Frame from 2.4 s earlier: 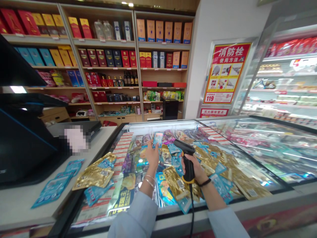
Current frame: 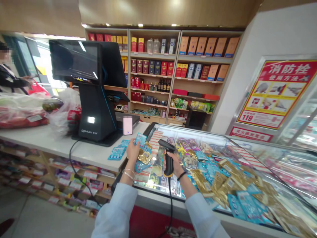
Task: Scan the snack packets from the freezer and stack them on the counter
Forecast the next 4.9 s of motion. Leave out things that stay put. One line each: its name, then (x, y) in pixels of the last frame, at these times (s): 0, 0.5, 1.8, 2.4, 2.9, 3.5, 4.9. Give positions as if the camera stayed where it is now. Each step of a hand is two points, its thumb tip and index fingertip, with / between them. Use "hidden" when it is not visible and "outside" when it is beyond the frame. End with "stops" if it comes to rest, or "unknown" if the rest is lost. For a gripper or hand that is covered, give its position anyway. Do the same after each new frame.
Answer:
black and yellow barcode scanner: (168, 156) (164, 158) (165, 157) (224, 161) (237, 169) (235, 168) (233, 169)
blue snack packet: (140, 139) (140, 146) stops
left hand: (139, 141)/(136, 139) (138, 146)/(134, 146) (142, 143)/(138, 142) (187, 146)/(185, 145) (199, 156)/(194, 154) (201, 158)/(195, 155) (197, 153)/(195, 152)
right hand: (166, 152)/(165, 158) (162, 152)/(160, 162) (164, 151)/(162, 158) (225, 157)/(219, 159) (237, 164)/(231, 166) (235, 165)/(230, 166) (232, 164)/(227, 166)

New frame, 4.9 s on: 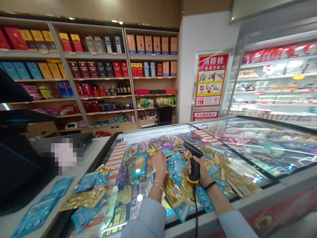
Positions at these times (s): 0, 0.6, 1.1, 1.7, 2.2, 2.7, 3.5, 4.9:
black and yellow barcode scanner: (194, 161) (195, 160) (194, 159) (200, 167) (202, 166) (202, 171) (201, 169) (135, 182)
blue snack packet: (166, 153) (168, 156) (162, 146) (162, 139) (161, 139) (160, 139) (159, 137) (90, 179)
left hand: (164, 154)/(163, 154) (164, 155)/(165, 153) (164, 151)/(159, 150) (163, 145)/(163, 144) (161, 145)/(161, 143) (161, 145)/(160, 143) (160, 144)/(159, 143) (91, 181)/(68, 186)
right hand: (192, 156)/(189, 158) (192, 156)/(189, 158) (193, 155)/(190, 157) (192, 163)/(196, 168) (194, 162)/(197, 165) (195, 167)/(198, 171) (194, 166)/(194, 168) (132, 176)/(131, 187)

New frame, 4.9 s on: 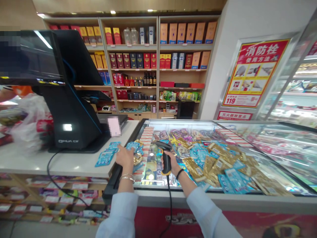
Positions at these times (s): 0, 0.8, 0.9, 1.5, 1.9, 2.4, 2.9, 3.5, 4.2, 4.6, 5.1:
black and yellow barcode scanner: (165, 155) (198, 147) (210, 148) (230, 151) (228, 151) (228, 151) (229, 151) (229, 154) (205, 149) (209, 150) (210, 151)
gold snack packet: hidden (183, 141) (183, 141) (183, 141) (184, 141) (183, 140) (183, 138) (180, 131) (179, 128) (182, 127) (184, 128)
left hand: (133, 148)/(120, 147) (155, 139)/(152, 138) (166, 140)/(163, 139) (189, 146)/(183, 143) (187, 148)/(180, 141) (186, 145)/(186, 146) (183, 139)/(182, 140) (172, 134)/(173, 131) (170, 131)/(171, 129) (174, 132)/(174, 129) (175, 132)/(175, 129)
right hand: (163, 151)/(163, 159) (196, 145)/(194, 151) (207, 144)/(206, 150) (230, 148)/(225, 150) (228, 147)/(222, 150) (228, 148)/(222, 148) (229, 148)/(223, 148) (228, 152)/(221, 151) (204, 149)/(201, 149) (206, 149)/(204, 150) (208, 150)/(205, 150)

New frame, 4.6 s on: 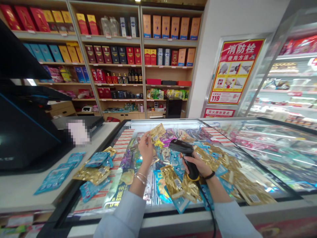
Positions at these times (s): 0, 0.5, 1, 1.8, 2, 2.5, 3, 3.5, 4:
black and yellow barcode scanner: (187, 157) (188, 158) (192, 158) (135, 172) (125, 179) (116, 187) (118, 186) (180, 157) (219, 167)
gold snack packet: (156, 132) (158, 132) (156, 137) (53, 165) (52, 172) (58, 171) (57, 174) stops
left hand: (149, 136)/(150, 133) (151, 136)/(151, 132) (148, 140)/(152, 139) (43, 170)/(52, 163) (44, 177)/(52, 169) (53, 175)/(60, 171) (58, 171)/(61, 169) (114, 145)/(118, 146) (167, 155)/(169, 155)
right hand: (184, 157)/(182, 157) (186, 158)/(183, 157) (188, 155)/(184, 155) (131, 170)/(130, 172) (121, 176)/(122, 181) (112, 182)/(115, 190) (113, 182)/(115, 185) (177, 157)/(173, 158) (219, 163)/(212, 161)

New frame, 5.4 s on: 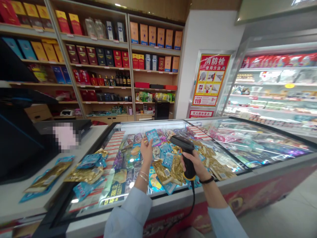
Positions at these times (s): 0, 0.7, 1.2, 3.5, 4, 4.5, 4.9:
black and yellow barcode scanner: (186, 154) (182, 147) (181, 148) (117, 172) (116, 170) (138, 153) (176, 140)
blue snack packet: (152, 136) (147, 129) (146, 128) (57, 171) (53, 173) stops
left hand: (152, 138)/(149, 139) (147, 132)/(143, 132) (147, 132)/(143, 132) (37, 179)/(28, 179) (41, 178)/(30, 180) (59, 151)/(45, 148) (116, 133)/(114, 128)
right hand: (182, 152)/(182, 153) (179, 146)/(177, 146) (178, 147)/(177, 147) (113, 167)/(113, 174) (114, 166)/(115, 173) (136, 150)/(133, 154) (175, 136)/(171, 138)

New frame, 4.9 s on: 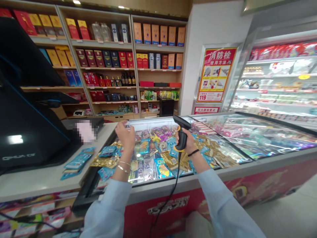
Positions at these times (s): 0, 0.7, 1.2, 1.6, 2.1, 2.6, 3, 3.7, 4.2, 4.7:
black and yellow barcode scanner: (182, 132) (192, 141) (192, 142) (192, 142) (192, 143) (193, 143) (192, 145) (190, 147) (192, 147) (179, 141)
blue snack packet: (171, 141) (171, 141) (171, 141) (172, 141) (172, 139) (163, 127) (162, 126) (161, 126) (164, 129) (140, 123)
left hand: (130, 127)/(128, 123) (171, 144)/(167, 142) (171, 144)/(164, 141) (171, 144)/(168, 143) (169, 143)/(167, 143) (161, 134)/(160, 134) (159, 132)/(158, 130) (159, 133)/(158, 130) (161, 134)/(161, 131) (138, 130)/(138, 128)
right hand: (181, 128)/(177, 130) (192, 139)/(188, 140) (192, 139)/(189, 141) (192, 139)/(188, 141) (191, 139)/(187, 141) (194, 140)/(189, 142) (192, 142)/(187, 143) (189, 144)/(185, 145) (191, 143)/(187, 144) (178, 140)/(174, 141)

